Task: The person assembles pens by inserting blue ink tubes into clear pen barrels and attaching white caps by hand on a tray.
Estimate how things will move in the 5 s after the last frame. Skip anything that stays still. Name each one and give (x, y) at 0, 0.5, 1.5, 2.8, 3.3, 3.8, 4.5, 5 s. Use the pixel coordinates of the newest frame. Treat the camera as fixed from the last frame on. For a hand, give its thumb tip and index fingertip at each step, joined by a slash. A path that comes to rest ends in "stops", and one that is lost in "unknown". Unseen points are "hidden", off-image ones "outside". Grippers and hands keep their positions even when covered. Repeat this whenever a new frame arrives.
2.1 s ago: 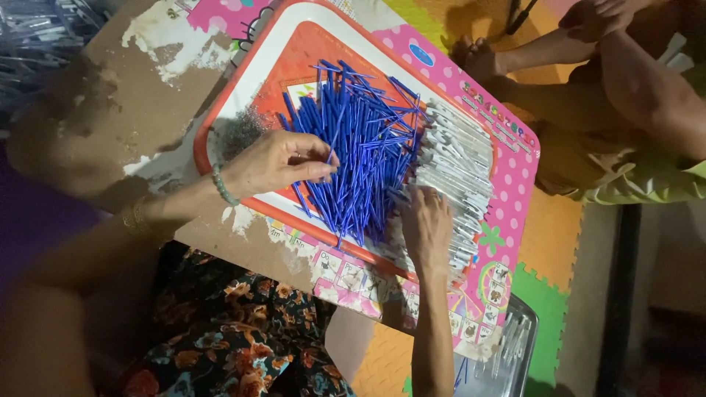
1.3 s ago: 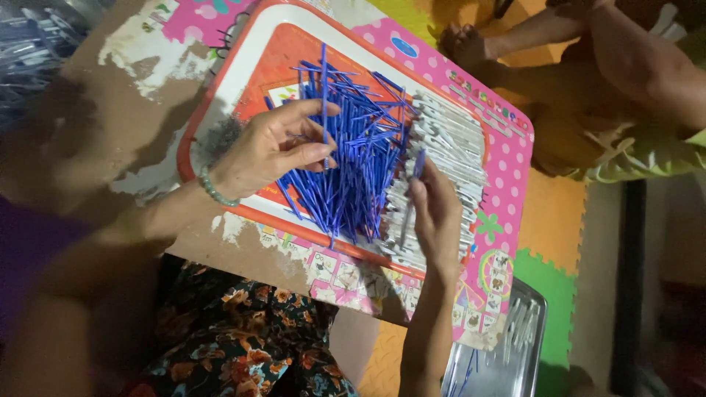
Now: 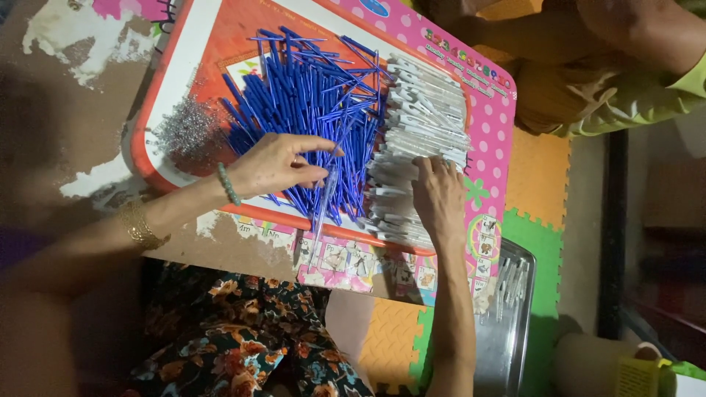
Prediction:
thin blue ink refill: (339, 149) (340, 104) (313, 86) (233, 73) (212, 95) hidden hidden hidden
clear pen barrel with dark blue end: (321, 218) (321, 218) (321, 218) (301, 220) (555, 203) (546, 277) (496, 264) (438, 249)
clear pen barrel with white clip: hidden (339, 204) (336, 183) stops
clear pen barrel with white clip: hidden hidden (326, 211) (269, 155) (254, 153) (216, 173) (327, 194) (290, 196)
left hand: (320, 176)/(337, 151) (338, 146)/(347, 118) (323, 124)/(330, 98) (247, 109)/(259, 83) (247, 116)/(241, 123) (201, 136)/(200, 138) (345, 179)/(353, 158) (320, 155)/(324, 111)
right hand: (416, 184)/(417, 165) (425, 199)/(431, 203) (330, 276)/(315, 263) (317, 248)/(327, 218) (529, 227)/(524, 220) (529, 283)/(520, 281) (473, 178)/(478, 161) (321, 169)/(344, 113)

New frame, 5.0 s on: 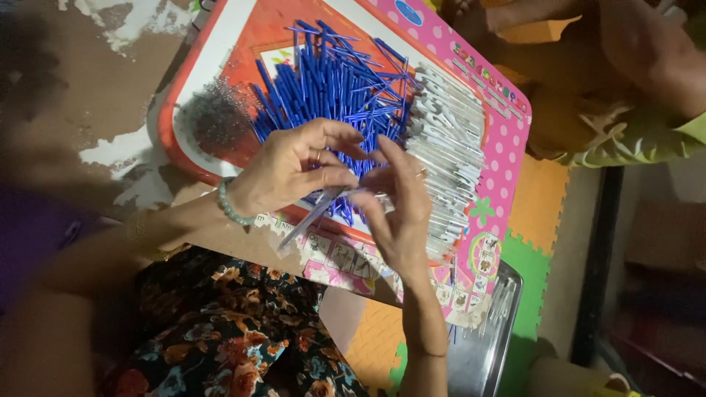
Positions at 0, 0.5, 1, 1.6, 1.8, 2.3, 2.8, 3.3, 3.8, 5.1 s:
clear pen barrel with white clip: (316, 213) (288, 130) (231, 114) (282, 151) (292, 159) (294, 161) (299, 161) (305, 163) (313, 158) hidden
blue pen plunger: hidden hidden hidden (356, 140) (355, 146) (354, 149) (350, 152) (348, 157) (353, 154) hidden
left hand: (351, 176)/(362, 133) (295, 144)/(305, 134) (241, 128)/(255, 104) (289, 164)/(309, 140) (301, 171)/(321, 148) (311, 167)/(332, 143) (311, 176)/(333, 150) (314, 173)/(333, 152) (321, 170)/(334, 153) unknown
right hand: (352, 191)/(383, 139) (284, 172)/(331, 99) (282, 155)/(291, 141) (359, 135)/(366, 128) (364, 138)/(366, 136) (367, 143)/(366, 124) (360, 150)/(362, 130) (351, 152)/(354, 142) (354, 154)/(374, 137) (369, 199)/(359, 190)

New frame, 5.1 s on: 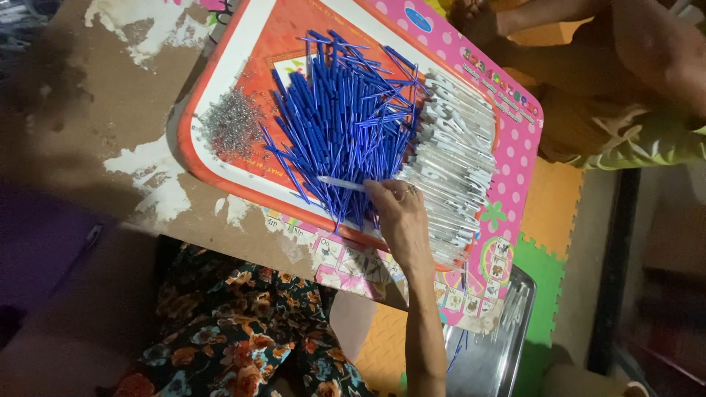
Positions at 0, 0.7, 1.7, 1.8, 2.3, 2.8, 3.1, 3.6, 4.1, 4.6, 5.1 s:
clear pen barrel with white clip: (355, 186) (357, 214) (331, 211) stops
thin blue ink refill: hidden hidden (402, 159) (399, 159) (409, 147) (337, 135) (295, 158) (294, 166) (294, 166) (294, 165) (301, 159)
right hand: (372, 196)/(363, 187) (358, 171)/(365, 165) (419, 160)/(427, 162) (410, 158)/(421, 160) (398, 152)/(404, 145) (329, 143)/(334, 127) (295, 132)/(299, 135) (283, 133)/(302, 137) (274, 133)/(291, 136) (275, 134)/(292, 141) (287, 124)/(288, 133)

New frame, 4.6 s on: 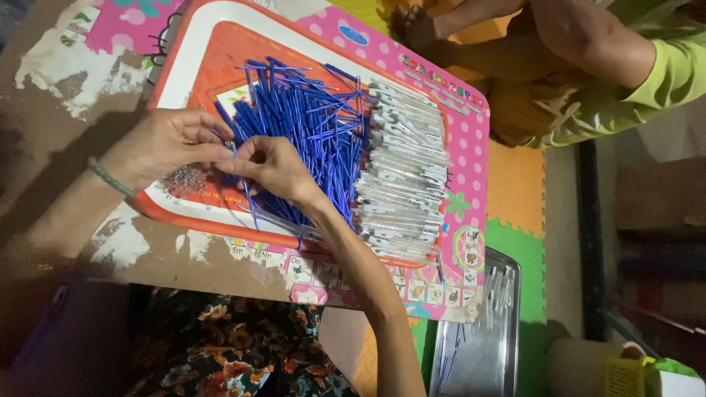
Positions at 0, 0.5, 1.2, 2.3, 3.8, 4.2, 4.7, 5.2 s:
clear pen barrel with white clip: (298, 228) (298, 228) (298, 228) (298, 228) (298, 228) (301, 229) (303, 221) (310, 215)
thin blue ink refill: (246, 190) (253, 183) (241, 167) (310, 131) (314, 177) (375, 224) (390, 222) (375, 199)
small metal spring: (231, 146) (230, 140) (224, 133) (262, 144) (287, 195) (338, 235) (346, 227) hidden
left hand: (227, 157)/(232, 139) (223, 148)/(229, 137) (214, 140)/(215, 117) (235, 155)/(244, 143) (276, 204)/(283, 182) (286, 228)/(285, 224) (290, 221)/(295, 219) (295, 221)/(308, 213)
right hand: (221, 163)/(241, 167) (232, 151)/(236, 160) (231, 138)/(231, 135) (345, 118)/(344, 115) (318, 171)/(312, 176) (371, 221)/(364, 226) (382, 220)/(375, 221) (360, 200)/(353, 198)

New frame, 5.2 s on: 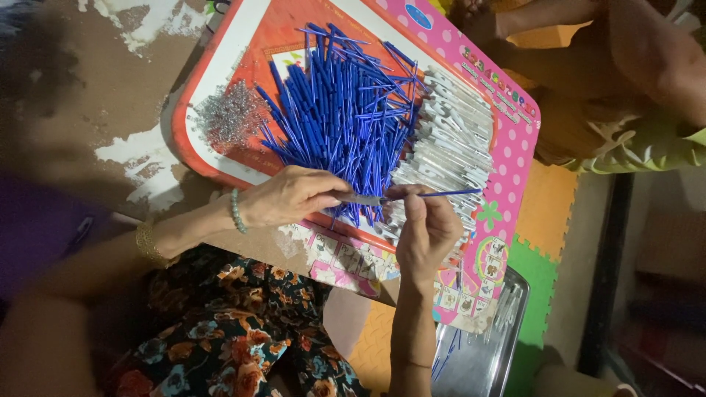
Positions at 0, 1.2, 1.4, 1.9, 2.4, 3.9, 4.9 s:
clear pen barrel with white clip: (351, 197) (307, 140) (311, 140) (322, 151) (308, 135) (327, 173) (326, 167)
thin blue ink refill: (428, 195) (332, 116) hidden hidden hidden hidden hidden
blue pen plunger: hidden hidden hidden hidden (355, 166) (389, 172) (398, 166)
left hand: (334, 201)/(347, 196) (309, 150)/(317, 136) (311, 151)/(320, 137) (320, 157)/(330, 149) (327, 152)/(328, 149) (332, 180)/(357, 162) (329, 172)/(355, 156)
right hand: (412, 193)/(404, 190) (345, 126)/(347, 110) (359, 127)/(361, 112) (381, 148)/(378, 124) (348, 173)/(356, 156) (389, 169)/(392, 164) (412, 159)/(410, 165)

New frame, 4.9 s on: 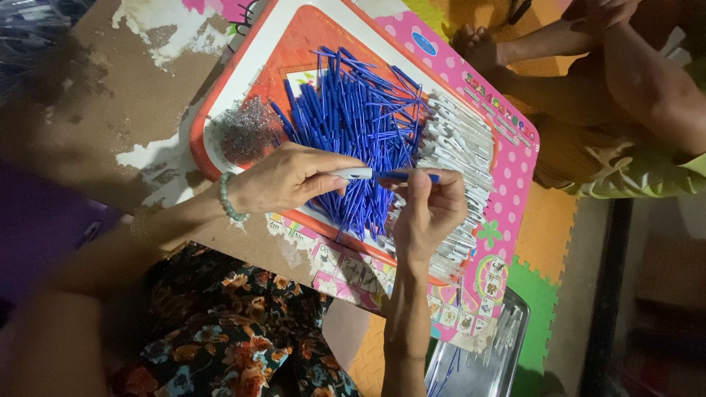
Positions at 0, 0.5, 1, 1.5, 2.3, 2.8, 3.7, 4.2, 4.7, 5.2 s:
clear pen barrel with white clip: (340, 173) (332, 171) (324, 167) (314, 158) (327, 168) (337, 171) (344, 173) (347, 174) (350, 182) (351, 180)
blue pen plunger: (406, 176) (397, 175) (388, 164) (376, 150) (380, 165) (388, 171) (385, 173) hidden hidden hidden
left hand: (340, 179)/(365, 165) (334, 178)/(361, 162) (327, 175)/(349, 161) (318, 167)/(339, 151) (330, 176)/(352, 163) (338, 180)/(357, 169) (346, 185)/(366, 174) (344, 187)/(365, 173) (341, 193)/(363, 180) (345, 192)/(362, 179)
right hand: (418, 170)/(416, 176) (411, 169)/(410, 170) (400, 156)/(400, 163) (383, 142)/(385, 151) (387, 156)/(390, 153) (401, 158)/(400, 170) (399, 174)/(400, 163) (376, 189)/(380, 167) (393, 181)/(384, 176) (388, 175)/(387, 179)

